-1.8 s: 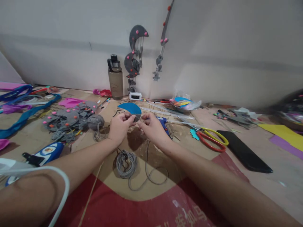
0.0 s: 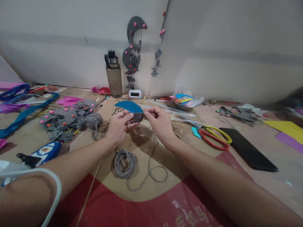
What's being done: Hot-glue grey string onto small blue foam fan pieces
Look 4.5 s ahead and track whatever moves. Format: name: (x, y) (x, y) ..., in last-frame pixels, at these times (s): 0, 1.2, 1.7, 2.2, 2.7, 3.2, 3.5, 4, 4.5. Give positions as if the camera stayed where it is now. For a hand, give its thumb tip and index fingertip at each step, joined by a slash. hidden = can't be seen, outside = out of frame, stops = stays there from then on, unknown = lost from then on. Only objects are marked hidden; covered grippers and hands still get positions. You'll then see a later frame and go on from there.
blue foam crescent partly wrapped in grey string: (133, 108) (133, 110) (134, 110) (136, 112) (139, 111) (141, 112) (140, 111) (131, 106) (132, 107)
left hand: (135, 114)/(130, 114) (133, 116)/(133, 116) (135, 115)/(135, 116) (142, 122)/(135, 115) (138, 118)/(136, 116) (140, 117)/(138, 116) (138, 115)/(136, 116) (129, 110)/(128, 111) (129, 110)/(129, 111)
right hand: (145, 112)/(144, 114) (141, 114)/(143, 118) (141, 115)/(143, 119) (140, 117)/(141, 118) (141, 117)/(137, 118) (141, 118)/(139, 120) (141, 120)/(138, 120) (153, 115)/(153, 118) (160, 123)/(164, 122)

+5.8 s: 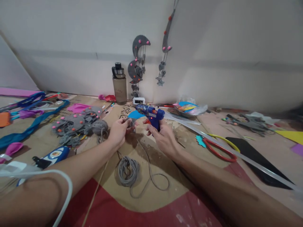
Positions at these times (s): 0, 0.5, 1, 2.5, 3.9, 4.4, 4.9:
blue foam crescent partly wrapped in grey string: (134, 116) (134, 117) (133, 117) (133, 114) (133, 113) (136, 114) (143, 115)
blue hot glue gun: (153, 115) (150, 118) (149, 119) (150, 119) (156, 120) (152, 122) (164, 123)
right hand: (150, 124)/(147, 120) (148, 126)/(148, 126) (148, 128)/(146, 122) (149, 127)/(149, 118) (154, 125)/(155, 125) (150, 125)/(153, 123) unknown

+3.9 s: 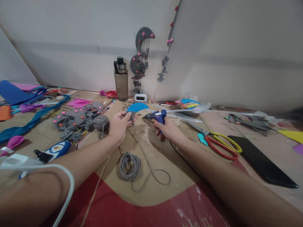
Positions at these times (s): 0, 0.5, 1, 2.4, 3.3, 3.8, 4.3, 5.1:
blue foam crescent partly wrapped in grey string: (134, 109) (138, 110) (145, 111) (147, 114) (149, 114) (147, 116) (140, 117) (140, 115)
blue hot glue gun: (158, 116) (154, 118) (168, 119) stops
left hand: (132, 112)/(131, 113) (136, 114)/(134, 114) (141, 116)/(140, 116) (139, 116)/(137, 117) (139, 117)/(141, 117) (145, 120)/(142, 120) (148, 125)/(146, 124) (145, 121)/(140, 121)

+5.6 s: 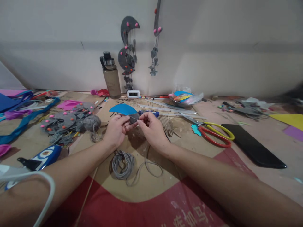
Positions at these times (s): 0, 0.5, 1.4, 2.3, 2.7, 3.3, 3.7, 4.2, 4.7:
blue foam crescent partly wrapped in grey string: (127, 111) (128, 109) (129, 108) (127, 109) (125, 108) (123, 108) stops
blue hot glue gun: (153, 114) (153, 114) (153, 114) (151, 116) (149, 114) (145, 111) (144, 114) (145, 113) (147, 112)
left hand: (131, 116)/(126, 119) (131, 116)/(128, 116) (132, 115)/(129, 114) (131, 114)/(128, 116) (127, 113)/(125, 115) (128, 114)/(127, 116) (129, 115)/(127, 116) (128, 114)/(126, 116) (126, 112)/(125, 115)
right hand: (139, 120)/(140, 120) (139, 121)/(140, 122) (141, 120)/(141, 121) (154, 122)/(156, 122) unknown

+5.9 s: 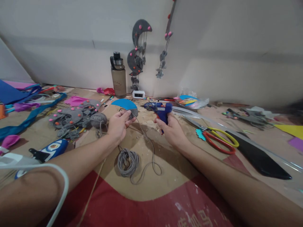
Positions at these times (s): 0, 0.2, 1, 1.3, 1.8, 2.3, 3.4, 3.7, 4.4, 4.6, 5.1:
blue foam crescent partly wrapped in grey string: (128, 105) (130, 106) (134, 105) (135, 106) (135, 107) (136, 107) (135, 110) (137, 110) (137, 108) (134, 109) (137, 109)
left hand: (131, 110)/(128, 113) (134, 112)/(130, 114) (136, 112)/(132, 113) (136, 112)/(133, 114) (136, 113)/(132, 114) (136, 113)/(133, 113) (134, 115)/(132, 115) (134, 115)/(135, 114) stops
right hand: (158, 119)/(157, 115) (155, 118)/(155, 120) (140, 118)/(141, 120) (146, 111)/(146, 116) (147, 113)/(146, 114) (148, 112)/(146, 114) (145, 114)/(145, 117) (146, 113)/(146, 117) (146, 113)/(145, 116) (144, 114)/(143, 116) (146, 113)/(146, 116)

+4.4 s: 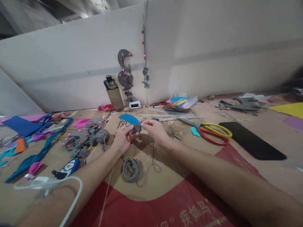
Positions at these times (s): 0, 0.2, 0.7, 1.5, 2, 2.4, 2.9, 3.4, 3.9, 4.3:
blue foam crescent partly wrapped in grey string: (133, 120) (131, 122) (133, 121) (137, 121) (137, 120) (140, 118) (135, 122) (139, 120) stops
left hand: (133, 126)/(132, 126) (132, 127)/(131, 126) (132, 126)/(131, 125) (136, 126)/(137, 126) (136, 125)/(137, 128) (132, 125)/(130, 124) (141, 130)/(135, 126) (139, 128)/(137, 126) (136, 127)/(134, 127) (136, 127)/(134, 128)
right hand: (141, 123)/(141, 126) (140, 125)/(140, 127) (140, 124)/(142, 126) (143, 122)/(145, 125) (143, 121)/(146, 124) (146, 119)/(146, 122) (139, 125)/(139, 127) (139, 127)/(135, 127) (140, 128)/(139, 128) (142, 125)/(143, 127)

